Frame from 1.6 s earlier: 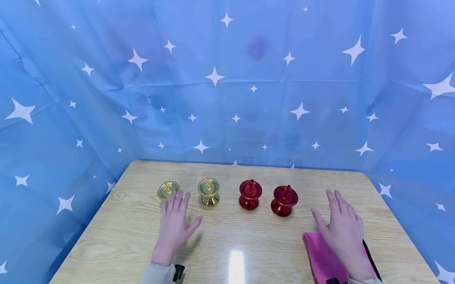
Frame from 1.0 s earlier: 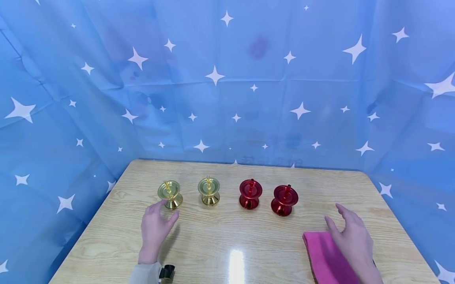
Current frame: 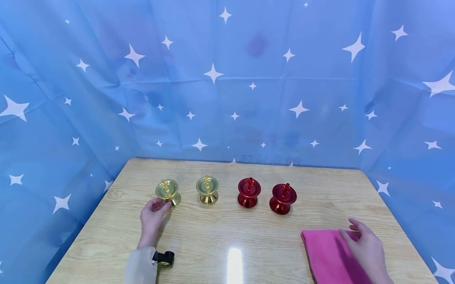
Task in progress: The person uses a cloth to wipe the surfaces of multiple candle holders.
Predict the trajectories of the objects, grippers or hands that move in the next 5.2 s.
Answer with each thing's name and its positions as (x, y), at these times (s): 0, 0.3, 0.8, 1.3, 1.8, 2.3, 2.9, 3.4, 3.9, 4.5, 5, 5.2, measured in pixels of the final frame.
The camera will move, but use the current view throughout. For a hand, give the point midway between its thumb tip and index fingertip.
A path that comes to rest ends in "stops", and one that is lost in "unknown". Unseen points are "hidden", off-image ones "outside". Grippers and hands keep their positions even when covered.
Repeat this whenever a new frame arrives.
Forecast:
left hand: (171, 202) (171, 202) (174, 206) (180, 207) (190, 206) (205, 207) (216, 207) (224, 207) (235, 208) (254, 213) (268, 215) (272, 213)
right hand: (352, 226) (354, 229) (358, 230) (360, 231) (363, 233) (362, 236) (360, 240) stops

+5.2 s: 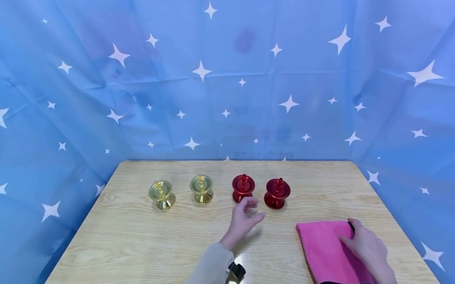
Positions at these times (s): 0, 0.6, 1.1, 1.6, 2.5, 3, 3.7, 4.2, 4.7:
red metallic candle holder: (277, 193) (277, 193) (277, 193) (276, 194) (277, 196) (275, 197) (274, 200) (269, 201) (261, 201)
pink cloth with black trim: (333, 252) (333, 252) (333, 252) (333, 252) (333, 253) (330, 252) (329, 252) (328, 249) (317, 235)
left hand: (266, 208) (278, 204) (281, 197) (282, 198) (285, 199) (282, 203) (280, 205) (275, 206) (268, 207)
right hand: (350, 230) (350, 229) (351, 229) (351, 230) (357, 239) (353, 238) (347, 237) (344, 227) (337, 212)

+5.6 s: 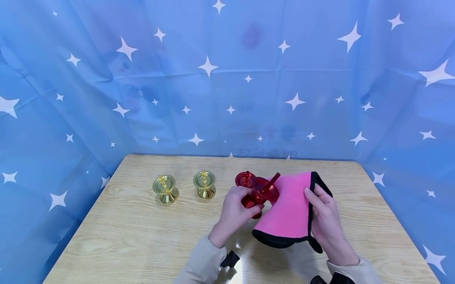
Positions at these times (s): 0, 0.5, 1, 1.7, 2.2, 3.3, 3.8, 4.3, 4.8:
red metallic candle holder: (260, 195) (259, 192) (262, 195) (266, 194) (264, 194) (263, 194) (261, 194) (265, 195) (270, 195)
pink cloth with black trim: (291, 209) (286, 207) (281, 202) (287, 196) (285, 197) (285, 197) (284, 201) (285, 198) (292, 197)
right hand: (310, 187) (298, 194) (287, 194) (297, 194) (293, 191) (295, 188) (293, 194) (293, 190) (301, 185)

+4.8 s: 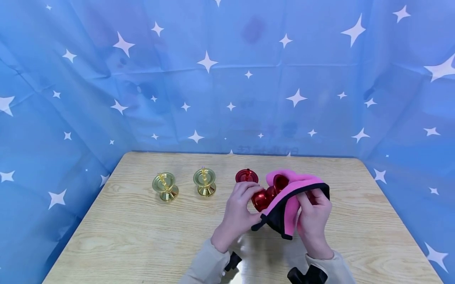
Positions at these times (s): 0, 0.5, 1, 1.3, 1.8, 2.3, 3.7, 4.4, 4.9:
red metallic candle holder: (271, 194) (274, 193) (269, 187) (265, 185) (263, 188) (264, 187) (268, 193) (265, 187) (263, 189)
pink cloth with black trim: (293, 196) (296, 196) (295, 193) (288, 191) (294, 185) (289, 194) (287, 186) (291, 195) (291, 198)
left hand: (273, 199) (270, 199) (266, 194) (262, 192) (260, 197) stops
right hand: (303, 184) (309, 183) (300, 196) (294, 197) (311, 179) (300, 185) (301, 180) (305, 184) (303, 183)

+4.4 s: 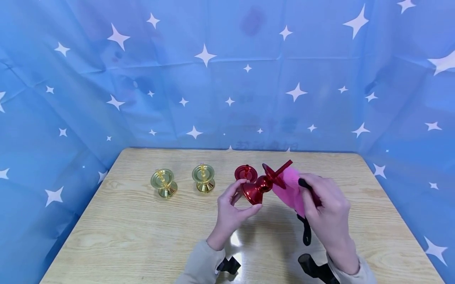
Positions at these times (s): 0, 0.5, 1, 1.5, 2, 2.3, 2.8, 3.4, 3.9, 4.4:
red metallic candle holder: (264, 184) (263, 186) (268, 192) (265, 187) (264, 183) (258, 178) (265, 177) (267, 177) (262, 172) (262, 174)
pink cloth with black trim: (291, 192) (291, 195) (286, 189) (296, 197) (285, 194) (290, 202) (273, 204) (273, 205) (271, 208) (274, 202)
left hand: (260, 193) (259, 195) (262, 199) (262, 197) (260, 193) (255, 188) (262, 186) (265, 186) (259, 183) (258, 184)
right hand: (306, 182) (303, 180) (296, 177) (311, 182) (293, 183) (307, 184) (288, 178) (281, 182) (278, 192) (281, 187)

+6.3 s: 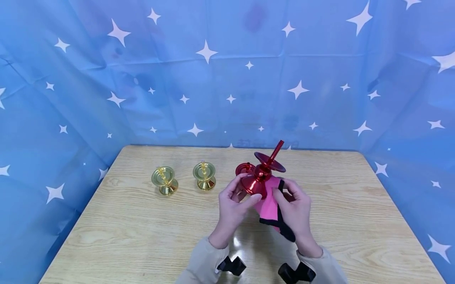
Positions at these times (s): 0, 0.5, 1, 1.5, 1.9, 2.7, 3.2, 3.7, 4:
red metallic candle holder: (262, 173) (263, 174) (266, 177) (270, 181) (260, 172) (264, 171) (261, 179) stops
pink cloth with black trim: (272, 202) (274, 204) (272, 200) (273, 204) (270, 209) (272, 211) (273, 213) (281, 211) (300, 212)
left hand: (261, 184) (261, 186) (261, 187) (263, 189) (258, 183) (262, 180) (268, 182) (270, 180) (272, 179)
right hand: (281, 185) (284, 186) (276, 188) (281, 179) (277, 190) (287, 190) (287, 192) (298, 194) (323, 195)

